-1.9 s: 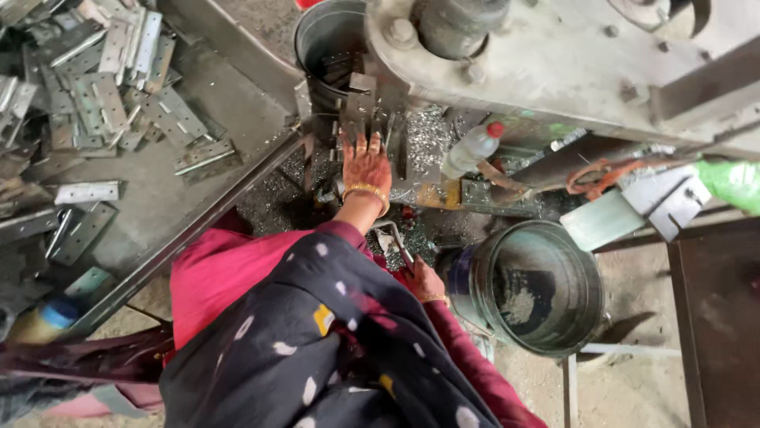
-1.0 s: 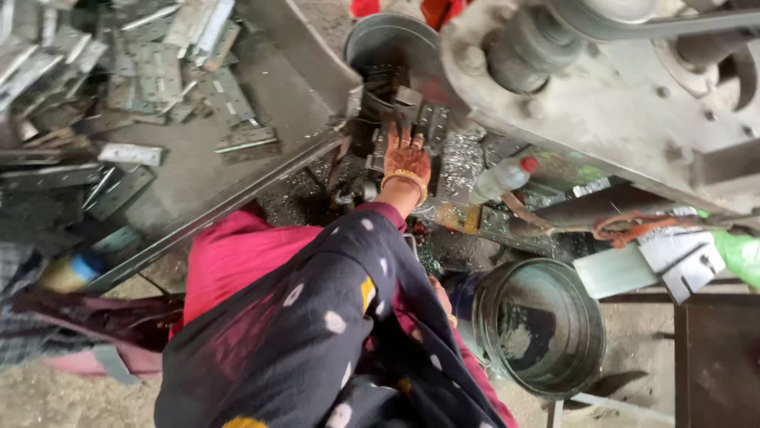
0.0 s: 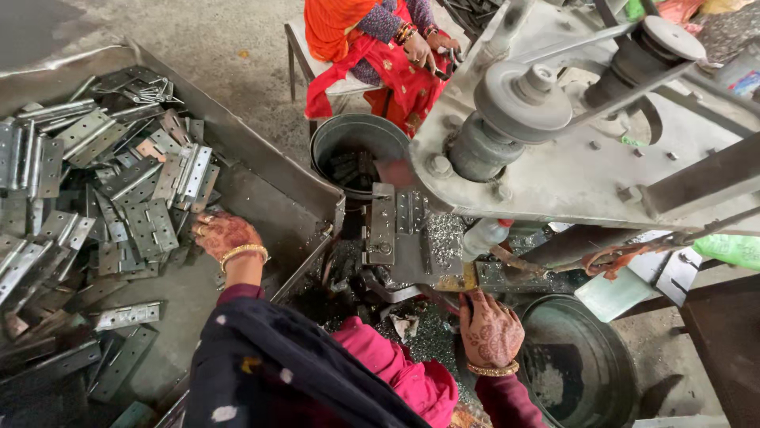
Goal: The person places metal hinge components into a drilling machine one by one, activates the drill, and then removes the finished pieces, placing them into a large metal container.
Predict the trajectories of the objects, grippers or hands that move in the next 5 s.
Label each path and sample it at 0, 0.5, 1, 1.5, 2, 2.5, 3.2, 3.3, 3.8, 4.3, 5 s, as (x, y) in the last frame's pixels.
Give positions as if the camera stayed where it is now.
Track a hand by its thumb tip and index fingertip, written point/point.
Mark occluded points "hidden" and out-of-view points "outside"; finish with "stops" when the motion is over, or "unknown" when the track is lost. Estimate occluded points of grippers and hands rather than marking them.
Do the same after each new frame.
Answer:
bent metal drill lever: (432, 295) (441, 299) (445, 299) (448, 305) (447, 300) (447, 301) (448, 302) (448, 301) (448, 302) (445, 300) (441, 308)
left hand: (249, 237)/(218, 227) (220, 252)/(216, 244) (222, 275)/(220, 264) (220, 281)/(218, 268) (228, 282)/(223, 270) (231, 283)/(223, 269) (230, 287)/(224, 275) (230, 287)/(224, 276) (233, 289)/(224, 276) (233, 289)/(223, 274) (232, 295)/(221, 281)
right hand: (463, 299)/(470, 291) (470, 303)/(476, 297) (473, 305)/(479, 296) stops

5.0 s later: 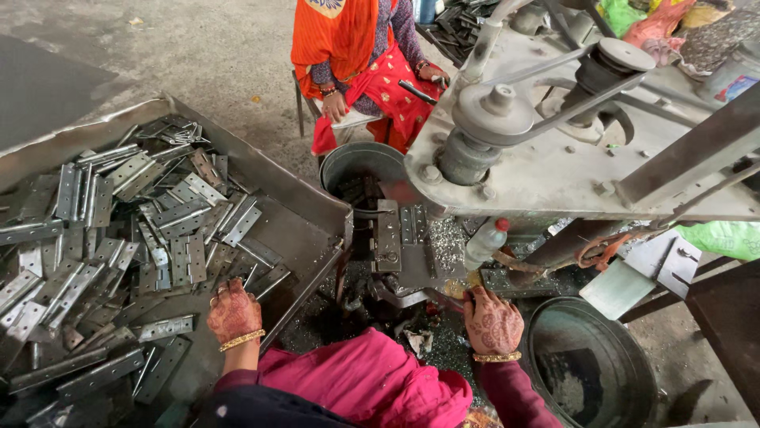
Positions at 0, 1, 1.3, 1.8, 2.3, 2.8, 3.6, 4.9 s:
steel hinge: (387, 240) (387, 240) (387, 240) (387, 240) (387, 240) (387, 240) (380, 231) (377, 223)
left hand: (248, 295)/(238, 282) (253, 294)/(242, 279) (257, 291)/(243, 277) (248, 294)/(248, 291) (242, 296)/(243, 297) (237, 292)/(236, 292) (411, 283)/(405, 271) (405, 254)/(397, 243)
right hand: (467, 298)/(474, 292) (472, 297)/(480, 292) (474, 295)/(483, 292) (470, 294)/(479, 289) (461, 294)/(468, 290) (457, 301)/(462, 289) (451, 319)/(460, 297) (446, 331)/(457, 324)

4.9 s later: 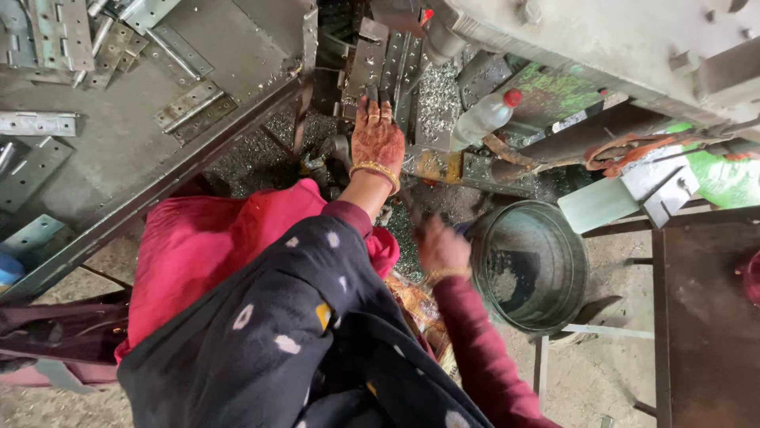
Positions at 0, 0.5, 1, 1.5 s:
bent metal drill lever: (407, 204) (402, 211) (406, 214) (403, 220)
left hand: (393, 131)/(386, 115) (396, 116)/(390, 102) (393, 104)/(390, 84) (401, 90)/(397, 72)
right hand: (418, 233)/(432, 228) (407, 242)/(421, 232) (406, 240)/(420, 232) (409, 247)/(421, 232)

